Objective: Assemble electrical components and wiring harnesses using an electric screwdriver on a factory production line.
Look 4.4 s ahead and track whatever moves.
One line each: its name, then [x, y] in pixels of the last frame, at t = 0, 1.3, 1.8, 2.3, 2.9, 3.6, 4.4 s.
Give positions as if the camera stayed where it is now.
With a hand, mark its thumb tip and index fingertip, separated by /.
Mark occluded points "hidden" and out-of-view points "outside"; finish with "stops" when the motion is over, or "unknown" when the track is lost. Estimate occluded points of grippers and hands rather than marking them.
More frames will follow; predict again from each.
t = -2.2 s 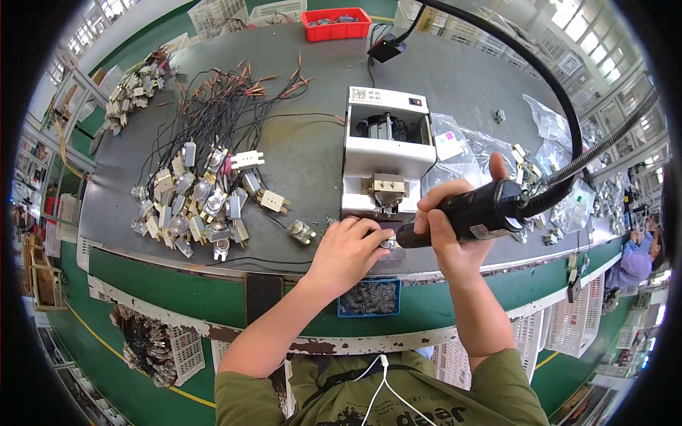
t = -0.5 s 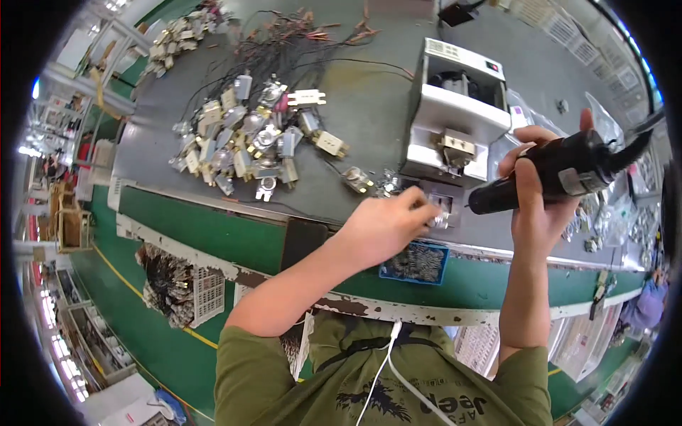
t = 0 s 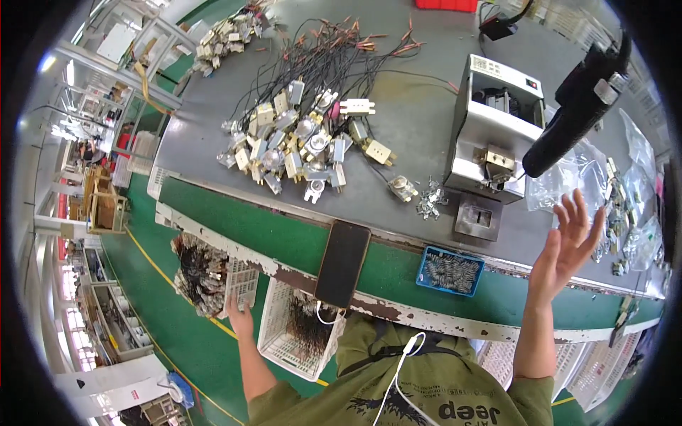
left hand: [240, 295]/[233, 286] [364, 252]/[345, 211] [361, 254]/[337, 210] [361, 255]/[334, 210] [361, 255]/[337, 211] [363, 255]/[336, 211] [361, 262]/[342, 217]
right hand: [559, 231]/[605, 207] [524, 251]/[543, 223] [522, 251]/[540, 223] unknown

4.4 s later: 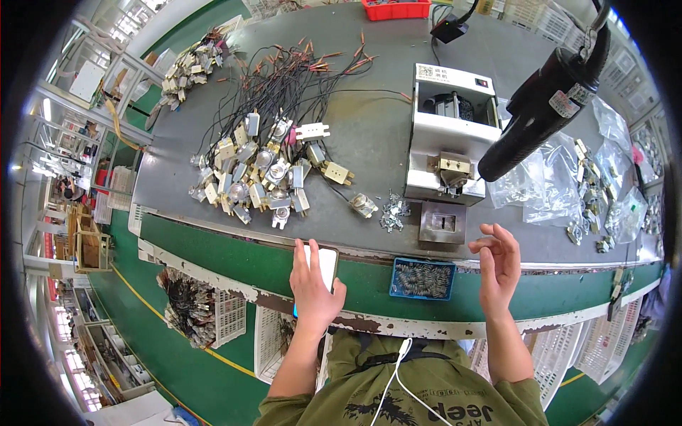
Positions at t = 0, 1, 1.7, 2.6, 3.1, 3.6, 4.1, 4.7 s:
metal component with black wire: hidden hidden hidden [248, 157] [413, 264] [497, 271] [437, 222] [449, 223]
left hand: [335, 282]/[310, 241] [335, 283]/[305, 241] [337, 272]/[308, 235] [268, 170]/[263, 150] [399, 284]/[399, 261] [269, 252]/[262, 218] [379, 248]/[387, 224] [433, 241]/[445, 218]

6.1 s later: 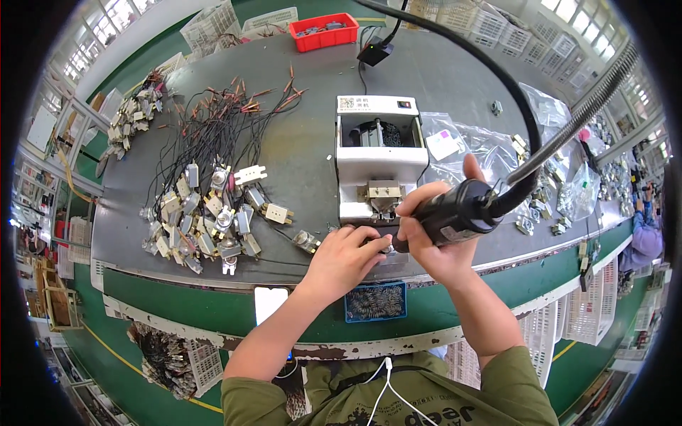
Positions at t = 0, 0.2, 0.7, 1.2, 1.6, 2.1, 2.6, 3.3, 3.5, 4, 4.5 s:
black electric screwdriver: [450, 216] [444, 209] [441, 217] [457, 216] [509, 233] [445, 221] [426, 220] [416, 238] [471, 212] [464, 141] [464, 141]
metal component with black wire: [391, 245] [389, 245] [388, 244] [390, 245] [387, 247] [379, 246] [379, 245] [382, 246] [383, 246] [372, 289] [360, 278]
left hand: [380, 258]/[387, 240] [379, 259]/[386, 241] [377, 261]/[387, 241] [382, 259]/[388, 240] [385, 206]/[382, 189] [377, 259]/[377, 239] [379, 259]/[374, 241] [377, 256]/[378, 239] [378, 259]/[378, 237] [364, 303]/[370, 281] [353, 292]/[356, 270]
right hand: [403, 222]/[471, 147] [402, 234]/[431, 137] [391, 225]/[456, 156] [410, 242]/[456, 141] [473, 239]/[551, 155] [398, 221]/[488, 144] [384, 223]/[451, 145] [368, 246]/[428, 182] [418, 221]/[501, 148] [395, 256]/[394, 237] [472, 240]/[474, 233]

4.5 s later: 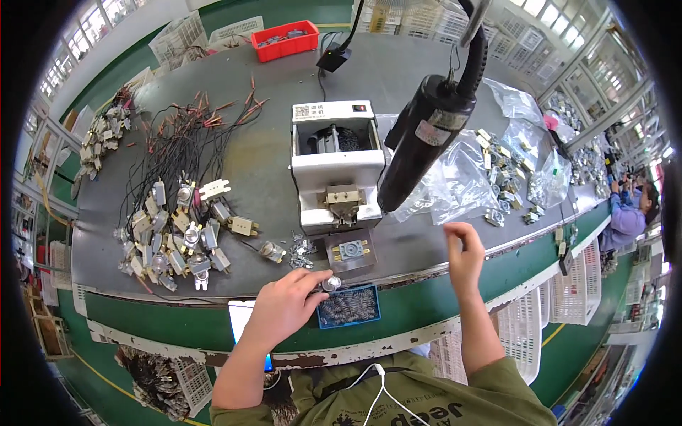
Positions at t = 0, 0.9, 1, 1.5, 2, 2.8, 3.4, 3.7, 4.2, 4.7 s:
metal component with black wire: [331, 283] [328, 280] [331, 280] [331, 279] [329, 277] [323, 273] [332, 273] [332, 272] [350, 269] [348, 265]
left hand: [326, 298]/[326, 276] [323, 294]/[325, 272] [325, 293]/[327, 271] [326, 292]/[327, 270] [324, 291]/[325, 270] [319, 287]/[320, 264] [324, 287]/[327, 265] [325, 287]/[328, 264] [345, 290]/[345, 263] [338, 285]/[332, 266]
right hand: [442, 237]/[443, 229] [411, 247]/[399, 230] [426, 219]/[415, 201] [398, 197]/[397, 186] [403, 192]/[401, 181] [408, 228]/[409, 215] [361, 254]/[360, 248] [363, 257]/[361, 245] [355, 283]/[353, 248] [354, 280]/[353, 252]

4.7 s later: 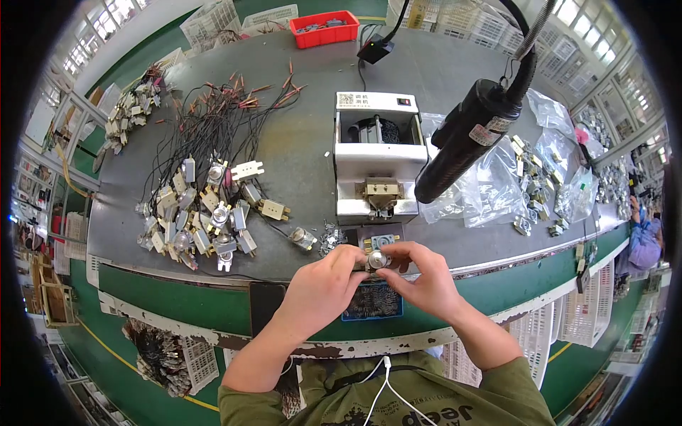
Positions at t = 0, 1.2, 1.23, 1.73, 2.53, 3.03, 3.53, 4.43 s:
black electric screwdriver: [468, 138] [468, 138] [468, 138] [468, 138] [493, 193] [470, 218] [451, 225] [424, 224]
metal component with black wire: [377, 259] [383, 261] [383, 261] [370, 252] [385, 244] stops
left hand: [365, 279]/[361, 258] [370, 282]/[377, 258] [370, 282]/[377, 258] [361, 268]/[365, 242] [379, 256]/[378, 236] [379, 256]/[379, 236] [382, 257]/[378, 238] [382, 255]/[373, 242]
right hand: [381, 274]/[384, 246] [388, 276]/[384, 244] [389, 277]/[384, 244] [414, 248]/[423, 217] [484, 242]/[497, 112] [419, 256]/[490, 132] [413, 219]/[497, 157] [380, 226]/[446, 146]

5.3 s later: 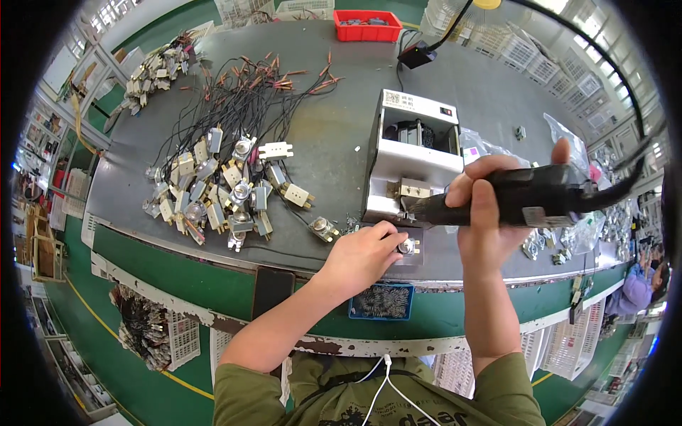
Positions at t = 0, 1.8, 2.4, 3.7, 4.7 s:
black electric screwdriver: [501, 200] [490, 225] [480, 229] [488, 146] [488, 146]
left hand: [398, 258]/[401, 240] [398, 259]/[400, 238] [397, 259]/[402, 238] [202, 268]/[198, 248] [246, 198]/[231, 184]
right hand: [479, 187]/[560, 145] [458, 215]/[536, 169] [436, 222]/[508, 169] [505, 236]/[552, 209] [456, 271]/[474, 252]

